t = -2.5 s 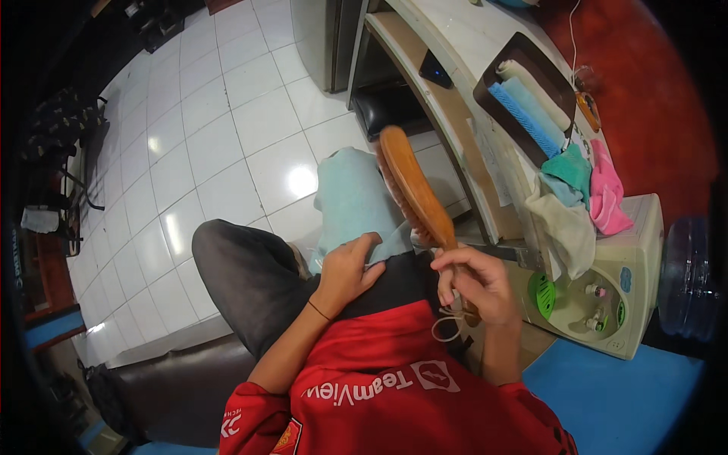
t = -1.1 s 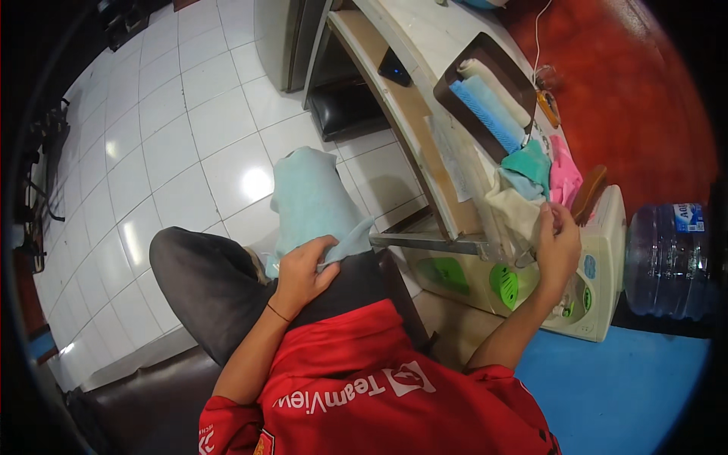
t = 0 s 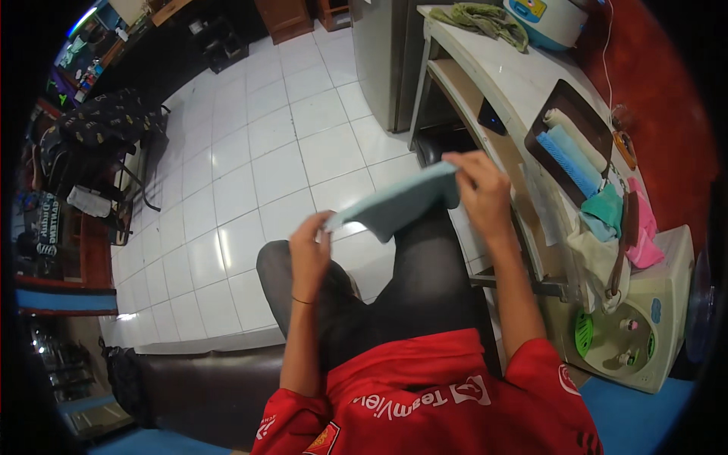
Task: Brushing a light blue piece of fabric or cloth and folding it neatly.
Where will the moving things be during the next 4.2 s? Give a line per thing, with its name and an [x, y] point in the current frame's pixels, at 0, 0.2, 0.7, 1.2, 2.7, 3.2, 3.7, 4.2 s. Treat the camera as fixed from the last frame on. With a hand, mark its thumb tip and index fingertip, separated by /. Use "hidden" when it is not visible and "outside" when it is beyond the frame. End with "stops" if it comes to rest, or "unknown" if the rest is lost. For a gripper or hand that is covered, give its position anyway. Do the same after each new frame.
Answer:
light blue cloth: [395, 201] [349, 164] [351, 243] [342, 226] [359, 233] [374, 255] [361, 249] [362, 251]
left hand: [327, 230]/[330, 215] [264, 217]/[264, 201] [298, 235]/[297, 228] [270, 229]/[280, 227] [348, 251]/[356, 256] [361, 244]/[357, 229] [354, 239]/[354, 233] [354, 238]/[350, 232]
right hand: [462, 174]/[450, 155] [440, 143]/[434, 127] [386, 206]/[385, 200] [401, 183]/[398, 183] [406, 185]/[400, 182] [362, 227]/[365, 238] [359, 233]/[357, 229] [359, 228]/[357, 225]

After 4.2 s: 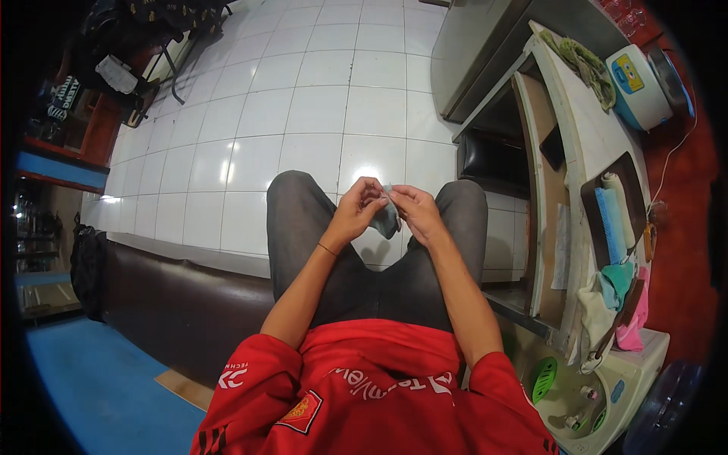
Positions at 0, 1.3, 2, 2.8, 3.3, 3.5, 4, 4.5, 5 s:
light blue cloth: [386, 216] [387, 210] [379, 184] [376, 181] [381, 204] [379, 206] [393, 194] [386, 208] [385, 208]
left hand: [384, 199]/[382, 192] [381, 196]/[383, 190] [341, 172]/[342, 167] [347, 175]/[348, 172] [353, 177]/[354, 175] [357, 177]/[358, 173] [366, 187]/[369, 184] [376, 193]/[378, 190] [377, 190]/[379, 186]
right hand: [392, 192]/[390, 188] [398, 202]/[397, 195] [407, 188]/[411, 184] [434, 292]/[428, 272] [517, 199]/[520, 183] [478, 225]/[487, 205] [394, 214]/[408, 190] [380, 219]/[394, 193] [397, 208]/[400, 201]

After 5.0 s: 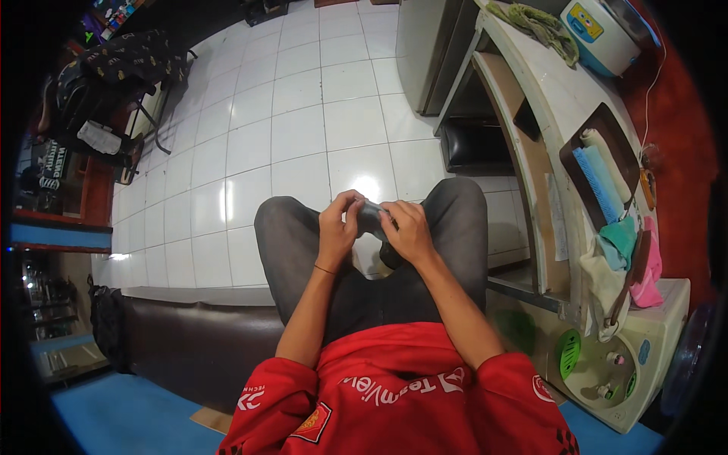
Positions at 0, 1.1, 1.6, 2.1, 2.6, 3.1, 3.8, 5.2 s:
light blue cloth: [370, 218] [353, 208] [366, 203] [368, 203] [367, 209] [377, 193] [495, 268] [452, 237]
left hand: [358, 203]/[360, 198] [322, 196]/[322, 192] [327, 198]/[327, 194] [330, 198]/[330, 194] [329, 197]/[330, 194] [327, 189]/[328, 183] [429, 181]/[422, 159] [434, 236]/[427, 243]
right hand: [382, 215]/[383, 208] [386, 213]/[385, 206] [406, 198]/[405, 190] [407, 196]/[407, 189] [407, 197]/[407, 188] [431, 186]/[428, 178] [580, 191]/[591, 174] [479, 268]/[481, 270]

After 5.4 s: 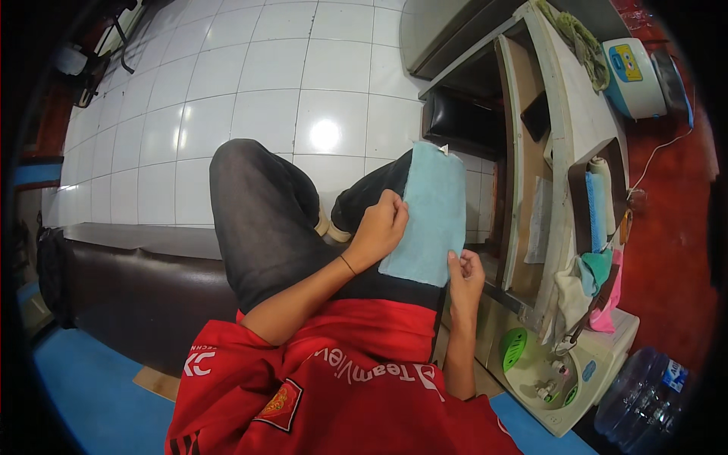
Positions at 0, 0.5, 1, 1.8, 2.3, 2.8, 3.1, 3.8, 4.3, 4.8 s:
left hand: [406, 206]/[397, 208] [398, 204]/[390, 196] [404, 237]/[396, 217] [386, 257]/[382, 237] [382, 257]/[380, 234] [378, 257]/[384, 229] [377, 257]/[385, 226] [428, 268]/[446, 245] [435, 295]/[447, 252] [443, 295]/[452, 251]
right hand: [453, 252]/[453, 254] [452, 261]/[447, 268] [448, 264]/[444, 269] [451, 274]/[449, 277] [449, 277]/[448, 279] [446, 279]/[445, 279] [446, 280]/[445, 279] [460, 273]/[471, 249] [418, 221]/[458, 208] [452, 153]/[485, 158]

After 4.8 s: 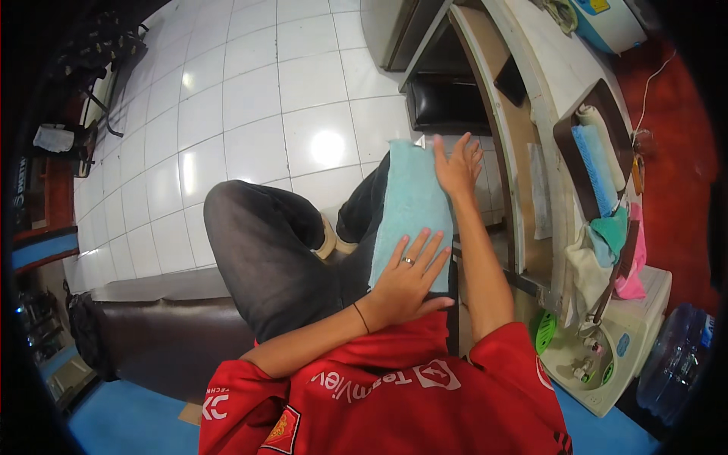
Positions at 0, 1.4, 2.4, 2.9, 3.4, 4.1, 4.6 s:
light blue cloth: [414, 213] [424, 189] [419, 213] [419, 232] [411, 229] [454, 155] [427, 192]
left hand: [446, 294]/[447, 247] [410, 109]/[411, 106] [377, 275]/[383, 274] [420, 248]/[427, 231] [408, 149]/[398, 139] [425, 83]/[423, 67] [382, 254]/[394, 248]
right hand: [432, 143]/[471, 138] [475, 130]/[476, 117] [464, 283]/[458, 271] [451, 243]/[451, 222] [436, 165]/[439, 159] [520, 112]/[516, 98] [482, 249]/[478, 239]

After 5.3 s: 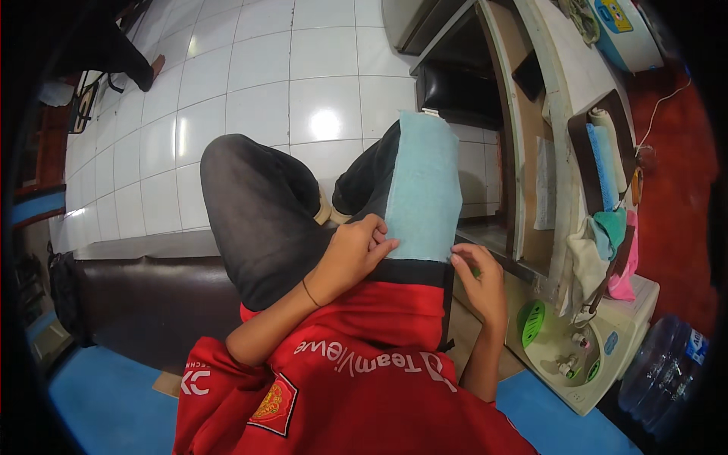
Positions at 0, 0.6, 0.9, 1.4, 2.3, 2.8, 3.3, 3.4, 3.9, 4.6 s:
light blue cloth: [424, 188] [423, 188] [425, 187] [423, 186] [428, 181] [418, 190] [405, 193] [402, 194] [414, 192] [420, 174]
left hand: [397, 245]/[382, 235] [394, 235]/[380, 231] [391, 231]/[379, 232] [378, 236]/[376, 230] [433, 186]/[431, 157] [425, 136]/[404, 116] [401, 106]/[389, 104] [389, 105]/[379, 100] [426, 139]/[423, 118] [421, 257]/[440, 213]
right hand: [455, 260]/[456, 250] [445, 253]/[450, 246] [443, 253]/[451, 247] [442, 256]/[450, 248] [431, 202]/[449, 173] [431, 143]/[455, 144] [433, 134]/[422, 149] [433, 147]/[423, 162] [429, 140]/[436, 126] [437, 224]/[449, 196]

